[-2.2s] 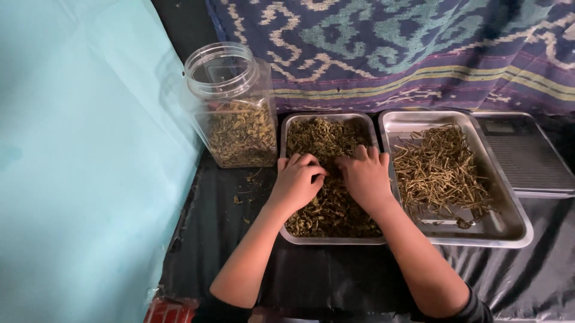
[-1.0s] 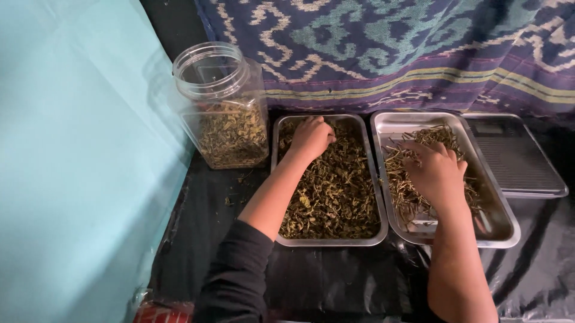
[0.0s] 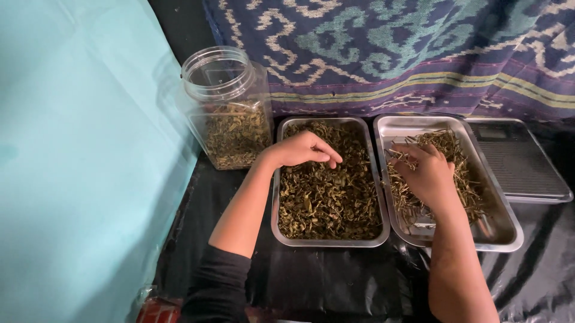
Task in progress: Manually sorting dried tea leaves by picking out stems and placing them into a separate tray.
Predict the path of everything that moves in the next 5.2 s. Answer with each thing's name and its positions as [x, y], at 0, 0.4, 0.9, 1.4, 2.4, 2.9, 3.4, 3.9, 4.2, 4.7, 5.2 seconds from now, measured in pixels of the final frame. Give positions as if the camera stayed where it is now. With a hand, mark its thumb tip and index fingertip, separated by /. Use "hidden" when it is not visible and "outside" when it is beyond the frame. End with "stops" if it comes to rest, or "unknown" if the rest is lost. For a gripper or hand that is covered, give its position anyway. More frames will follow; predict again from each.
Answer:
left hand: [328, 158]/[342, 161] [329, 170]/[336, 169] [325, 167]/[336, 168] [324, 201]/[322, 194] [317, 174]/[321, 171] [312, 185]/[322, 178] [309, 187]/[316, 183] [310, 182]/[315, 178] [314, 183]/[319, 180] [319, 188]/[323, 185] [331, 200]/[335, 195]
right hand: [394, 161]/[395, 148] [392, 161]/[393, 149] [340, 195]/[334, 187] [341, 219]/[347, 208] [349, 182]/[356, 179] [345, 195]/[345, 183] [355, 170]/[348, 164] [336, 200]/[338, 192] [348, 178]/[350, 176] [349, 180]/[352, 181] [405, 163]/[418, 136]

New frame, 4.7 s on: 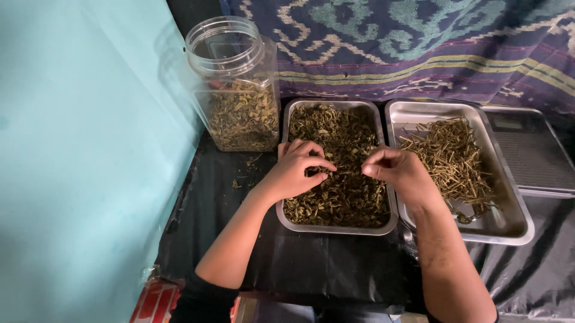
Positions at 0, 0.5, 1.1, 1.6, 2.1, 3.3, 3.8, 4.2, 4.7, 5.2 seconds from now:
thin brown tea stem: hidden hidden hidden [346, 187] [352, 174] hidden hidden hidden hidden hidden
thin pale tea stem: hidden hidden hidden hidden hidden hidden [347, 173] [407, 141] hidden hidden
left hand: [325, 175]/[330, 172] [338, 188]/[342, 183] [335, 169]/[328, 169] [329, 163]/[324, 165] [325, 169]/[323, 167] [306, 159]/[317, 161] [307, 160]/[318, 162] [307, 159]/[319, 160] [317, 167]/[316, 167] [318, 169]/[313, 171]
right hand: [359, 169]/[361, 169] [417, 153]/[434, 125] [355, 185]/[357, 180] [347, 181]/[354, 181] [359, 174]/[361, 172] [345, 174]/[349, 172] [352, 161]/[350, 162] [418, 148]/[412, 145] [357, 176]/[349, 160] [353, 170]/[350, 151]

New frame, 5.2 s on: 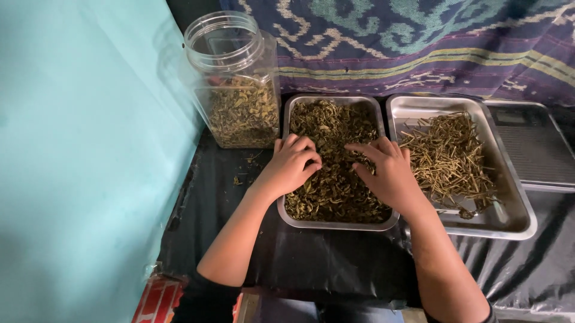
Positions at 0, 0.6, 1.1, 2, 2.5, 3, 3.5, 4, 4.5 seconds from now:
short tan tea stem: hidden hidden hidden [332, 170] [347, 160] hidden hidden hidden hidden
left hand: [319, 165]/[313, 167] [314, 154]/[311, 157] [319, 166]/[318, 165] [326, 172]/[319, 173] [320, 166]/[319, 165] [306, 164]/[307, 164] [309, 162]/[315, 154] [294, 165]/[308, 167] [315, 181]/[319, 173]
right hand: [353, 166]/[350, 147] [321, 181]/[325, 168] [350, 164]/[353, 162] [342, 164]/[343, 163] [356, 157]/[355, 157] [447, 135]/[458, 146] [329, 199]/[329, 175] [355, 155]/[351, 137] [379, 148]/[371, 141]

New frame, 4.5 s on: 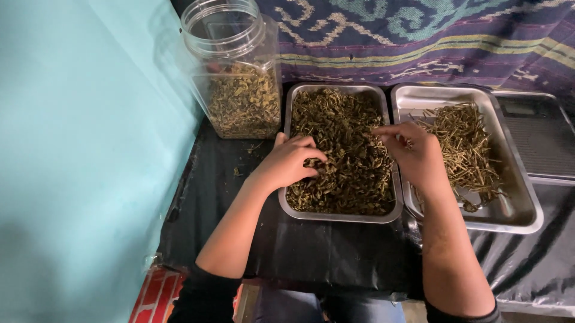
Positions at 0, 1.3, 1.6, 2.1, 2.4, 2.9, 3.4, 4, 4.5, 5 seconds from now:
short tea stem with leaf: hidden hidden hidden [321, 172] [320, 174] [327, 171] [345, 188] hidden hidden hidden
left hand: [316, 173]/[321, 164] [306, 171]/[310, 174] [321, 181]/[325, 179] [320, 173]/[309, 172] [318, 173]/[312, 172] [321, 174]/[315, 171] [298, 159]/[302, 164] [302, 158]/[297, 160] [322, 165]/[321, 163] [298, 129]/[305, 117]
right hand: [383, 138]/[375, 131] [339, 154]/[340, 150] [339, 153]/[342, 151] [347, 161]/[340, 159] [329, 188]/[337, 182] [336, 168]/[340, 168] [349, 185]/[353, 184] [341, 176]/[341, 173] [340, 166]/[339, 157] [402, 136]/[404, 131]

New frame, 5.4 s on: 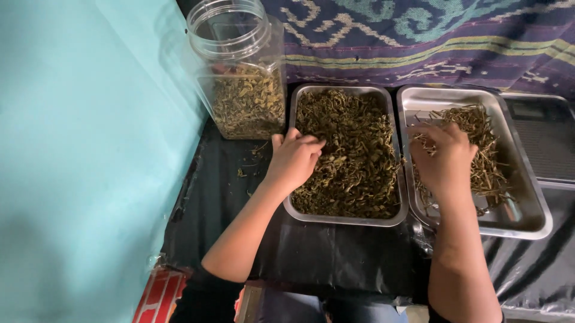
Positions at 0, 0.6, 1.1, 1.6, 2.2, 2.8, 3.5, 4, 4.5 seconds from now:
small brown tea stem: hidden hidden hidden hidden hidden hidden hidden [346, 117] [357, 147]
left hand: [317, 153]/[325, 142] [305, 141]/[319, 136] [340, 112]/[332, 92] [351, 127]/[343, 103] [356, 146]/[362, 128] [372, 192]/[372, 164] [341, 116]/[334, 122] [349, 122]/[342, 124] [351, 150]/[353, 147]
right hand: [415, 143]/[410, 128] [352, 170]/[349, 160] [354, 179]/[350, 167] [354, 181]/[348, 168] [370, 170]/[365, 161] [382, 161]/[376, 152] [389, 151]/[380, 145] [390, 149]/[384, 142] [367, 145]/[363, 142]

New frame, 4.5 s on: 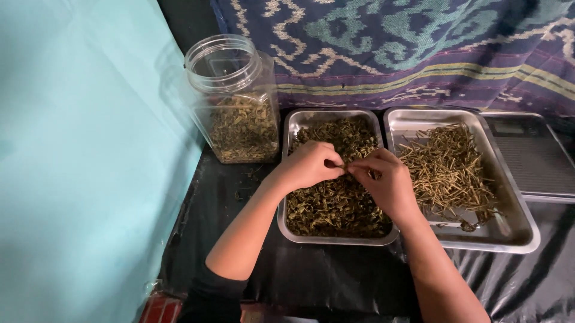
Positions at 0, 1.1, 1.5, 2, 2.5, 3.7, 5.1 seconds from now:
left hand: [340, 170]/[343, 167] [319, 138]/[334, 132] [333, 137]/[331, 142] [356, 168]/[368, 136] [326, 151]/[328, 148] [322, 178]/[318, 178] [329, 184]/[317, 195]
right hand: [355, 164]/[351, 162] [440, 155]/[445, 133] [437, 154]/[446, 134] [376, 169]/[371, 158] [408, 153]/[410, 153] [414, 149]/[422, 136] [427, 157]/[435, 143]

